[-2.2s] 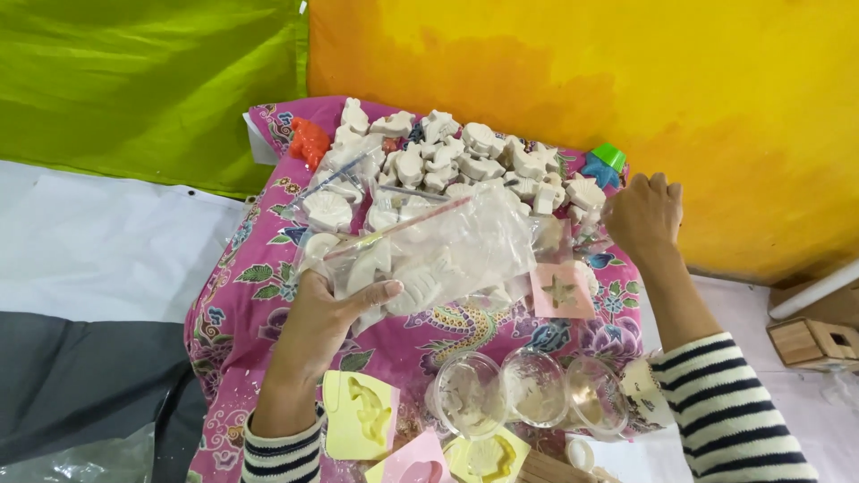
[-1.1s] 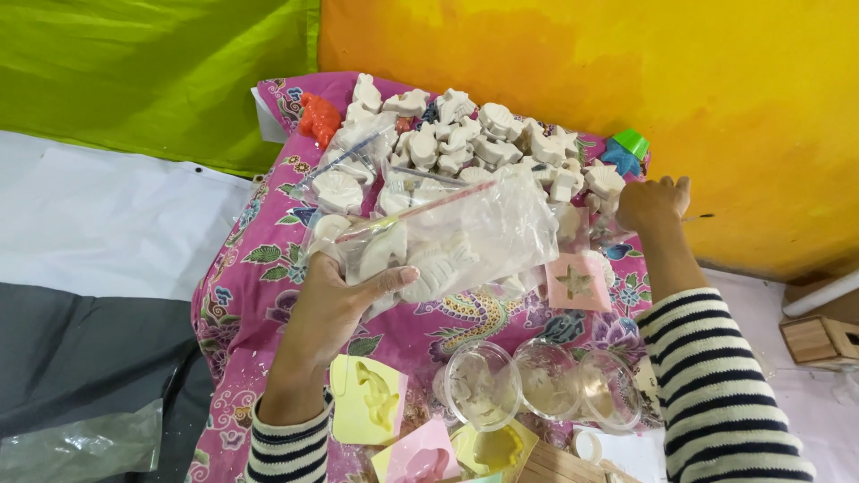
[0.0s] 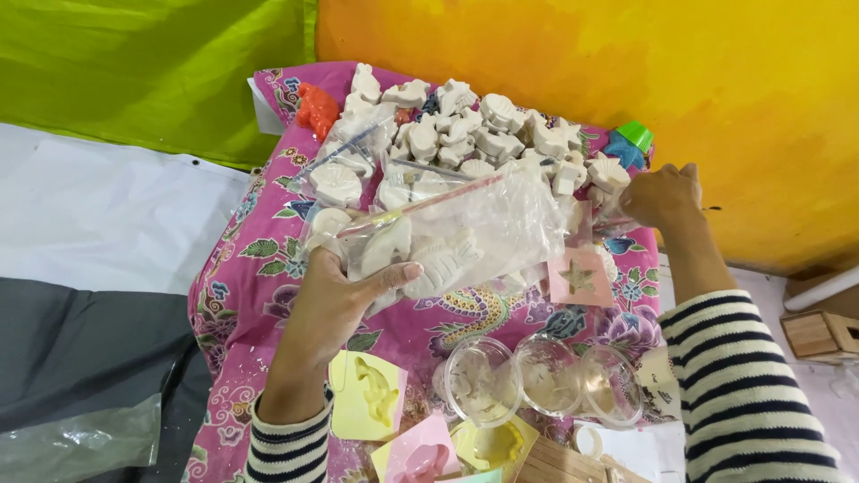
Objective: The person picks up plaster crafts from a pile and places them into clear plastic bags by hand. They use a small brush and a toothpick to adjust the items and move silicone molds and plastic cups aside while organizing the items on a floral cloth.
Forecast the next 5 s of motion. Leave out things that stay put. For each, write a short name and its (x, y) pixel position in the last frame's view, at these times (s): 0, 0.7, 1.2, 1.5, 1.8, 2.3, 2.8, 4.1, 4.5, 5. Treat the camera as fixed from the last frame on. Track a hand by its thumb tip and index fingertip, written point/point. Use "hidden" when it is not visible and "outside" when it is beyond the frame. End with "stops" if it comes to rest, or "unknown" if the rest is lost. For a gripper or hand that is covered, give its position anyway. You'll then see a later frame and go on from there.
clear zip bag of plaster crafts: (454, 237) (458, 242) (504, 271) (559, 336) (569, 411) outside outside (465, 470) outside outside
small green and white paint tube: hidden (659, 171) (629, 249) (646, 307) (640, 379) outside outside (432, 461) outside hidden
left hand: (415, 266)/(389, 283) (419, 272)/(409, 261) (471, 294)/(451, 265) (521, 357)/(498, 310) (527, 423)/(501, 363) outside/(479, 456) (456, 481)/(446, 437) outside/(421, 450) outside/(426, 458) outside
right hand: (638, 203)/(638, 209) (657, 174)/(676, 174) (649, 261)/(634, 269) (679, 328)/(653, 330) (660, 412)/(635, 399) outside outside (564, 447)/(531, 445) outside outside

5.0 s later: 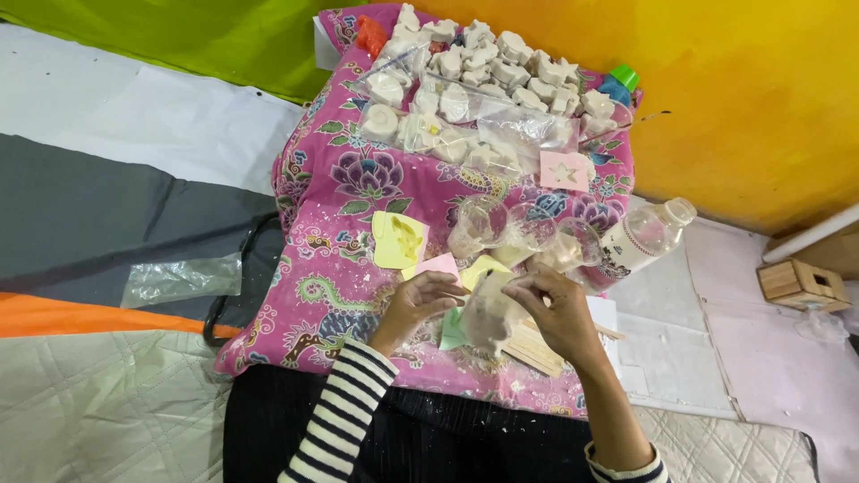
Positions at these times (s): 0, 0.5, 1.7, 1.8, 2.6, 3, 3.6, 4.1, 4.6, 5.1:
clear zip bag of plaster crafts: (490, 313) (504, 312) (536, 314) (539, 317) (515, 323) (513, 319) (509, 317) (504, 318) (498, 314) (498, 301)
left hand: (454, 304)/(454, 278) (503, 281)/(497, 278) (553, 300)/(548, 288) (558, 302)/(548, 293) (474, 322)/(472, 321) (465, 335)/(459, 331) (460, 326)/(461, 327) (461, 325)/(461, 328) (458, 321)/(456, 326) (462, 309)/(462, 314)
right hand: (506, 291)/(508, 294) (524, 300)/(522, 299) (563, 310)/(558, 312) (568, 307)/(559, 314) (555, 303)/(548, 309) (564, 295)/(556, 305) (548, 286)/(541, 293) (532, 288)/(525, 291) (519, 266)/(513, 283) (530, 254)/(522, 269)

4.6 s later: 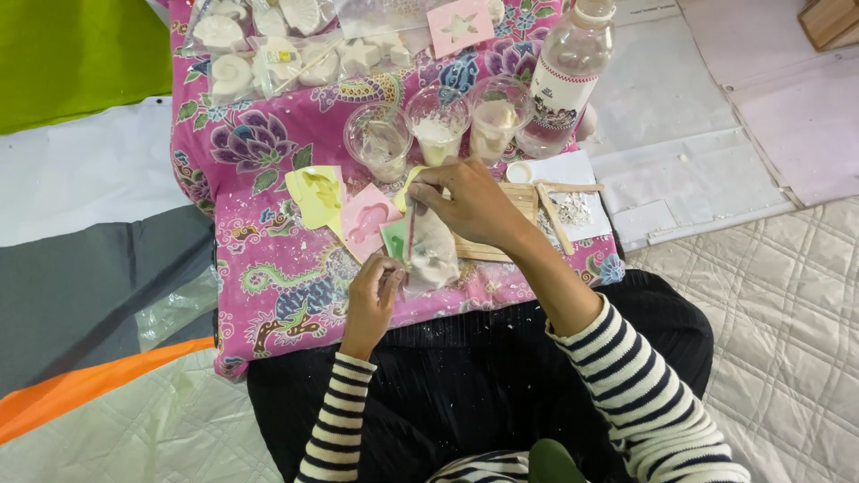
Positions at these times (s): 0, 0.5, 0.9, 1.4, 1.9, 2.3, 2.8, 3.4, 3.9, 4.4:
clear zip bag of plaster crafts: (431, 247) (426, 232) (423, 240) (422, 244) (420, 245) (419, 242) (412, 248) stops
left hand: (402, 269)/(404, 273) (396, 256)/(402, 260) (394, 257)/(400, 259) (387, 253)/(392, 257) (386, 254)/(390, 258) (386, 255)/(392, 259) (417, 274)/(406, 250) (410, 269)/(408, 253) (408, 268)/(409, 263) (407, 264)/(410, 255)
right hand: (418, 189)/(421, 211) (432, 166)/(432, 188) (416, 176)/(418, 188) (430, 182)/(432, 183) (431, 184)/(430, 177) (426, 174)/(423, 172) (401, 194)/(400, 191) (363, 206)/(383, 195) (375, 226)/(379, 223) (394, 240)/(410, 233)

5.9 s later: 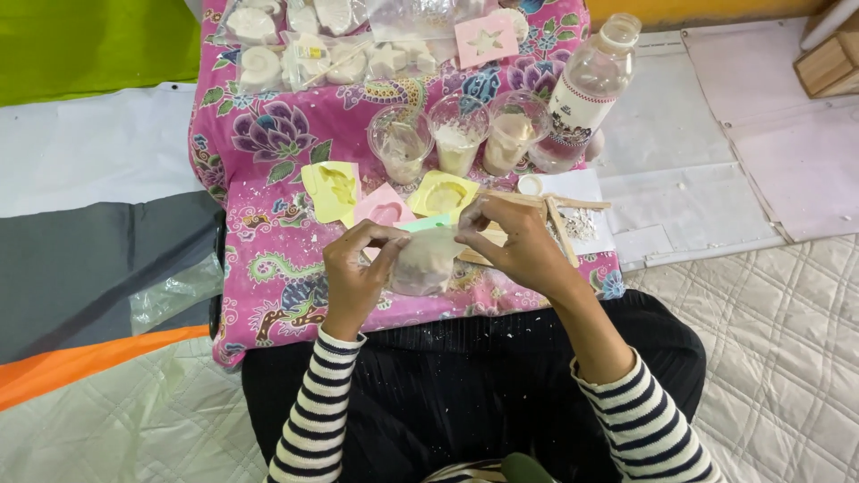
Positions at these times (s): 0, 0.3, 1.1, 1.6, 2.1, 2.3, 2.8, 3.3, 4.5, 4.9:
left hand: (406, 234)/(406, 238) (433, 249)/(424, 242) (430, 247)/(417, 256) (437, 248)/(420, 257) (425, 243)/(409, 258) (419, 233)/(408, 248) (380, 224)/(374, 238) (389, 243)/(380, 233) (384, 208)/(392, 220) (387, 195)/(393, 218)
right hand: (456, 238)/(461, 227) (456, 238)/(461, 227) (473, 227)/(467, 219) (461, 241)/(467, 240) (452, 255)/(462, 227) (441, 258)/(438, 260) (434, 235)/(437, 265) (416, 233)/(430, 267) (417, 260)/(415, 250) (419, 273)/(419, 241)

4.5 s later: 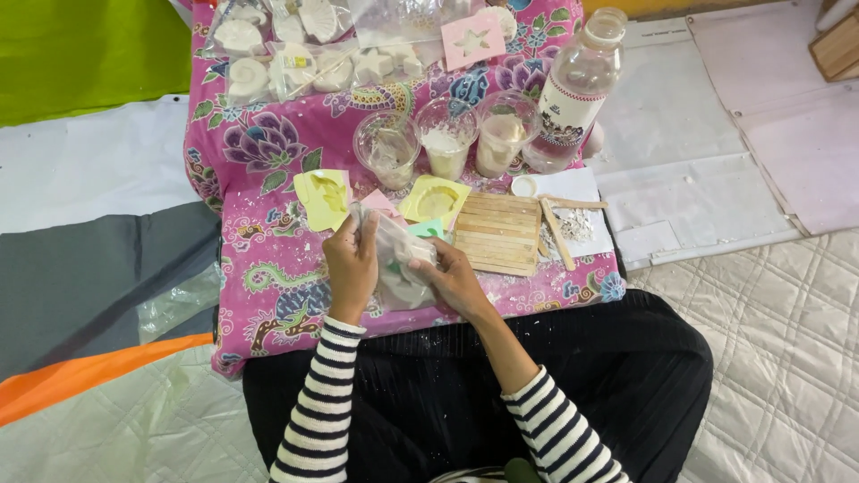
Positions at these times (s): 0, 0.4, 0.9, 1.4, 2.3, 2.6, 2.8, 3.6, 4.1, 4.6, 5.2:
clear zip bag of plaster crafts: (400, 262) (405, 264) (400, 273) (401, 278) (265, 212) (273, 212) (279, 223) (279, 227) (268, 234) stops
yellow silicone dolphin mold: (322, 199) (322, 199) (322, 199) (322, 199) (322, 199) (322, 199) (322, 199) (322, 199) (320, 192) (331, 231) (392, 266)
green silicone dinosaur mold: (425, 232) (425, 232) (425, 232) (425, 232) (425, 232) (425, 232) (425, 232) (425, 232) (411, 256) (406, 268) (446, 262)
left hand: (371, 216)/(381, 227) (374, 203)/(381, 226) (401, 267)/(377, 274) (405, 267)/(382, 288) (252, 204)/(244, 207) (253, 197)/(251, 207) (247, 198)/(247, 224) (243, 203)/(238, 206) (323, 222)/(320, 198) (330, 249)/(327, 241) (370, 298)/(381, 291)
right hand: (407, 267)/(406, 256) (410, 280)/(411, 247) (408, 275)/(410, 265) (407, 283)/(411, 271) (424, 266)/(409, 264) (428, 264)/(413, 260) (425, 262)/(409, 259) (423, 263)/(409, 260) (432, 258)/(432, 251) (425, 266)/(440, 248) (468, 268)/(477, 253)

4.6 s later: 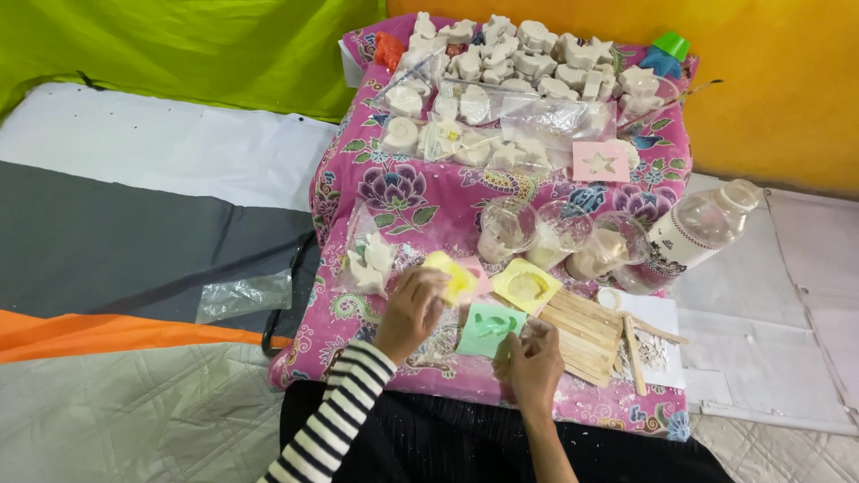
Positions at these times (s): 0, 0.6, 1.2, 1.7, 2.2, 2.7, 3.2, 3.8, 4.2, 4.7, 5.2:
yellow silicone dolphin mold: (450, 279) (483, 326) (475, 320) stops
green silicone dinosaur mold: (491, 330) (532, 338) (524, 333) stops
empty clear plastic bag: (557, 121) (557, 121) (557, 121) (557, 121) (557, 121) (547, 118) (524, 100) (469, 265) (521, 281) (535, 301) (536, 308)
left hand: (444, 294)/(444, 287) (454, 348)/(466, 345) (527, 332)/(539, 334) (539, 359)/(540, 327) (452, 291)/(451, 288) (442, 288)/(445, 288) (424, 272)/(428, 269) (442, 296)/(418, 233) (499, 338)/(484, 299) (538, 358)/(518, 332) (528, 341)/(522, 342)
right hand: (512, 335)/(529, 322) (553, 350)/(564, 339) (547, 318)/(531, 291) (541, 309)/(547, 275) (568, 224)/(572, 214) (490, 150)/(494, 141) (501, 139)/(507, 107) (477, 337)/(464, 320) (533, 349)/(539, 336) (540, 352)/(543, 346) (547, 352)/(554, 334)

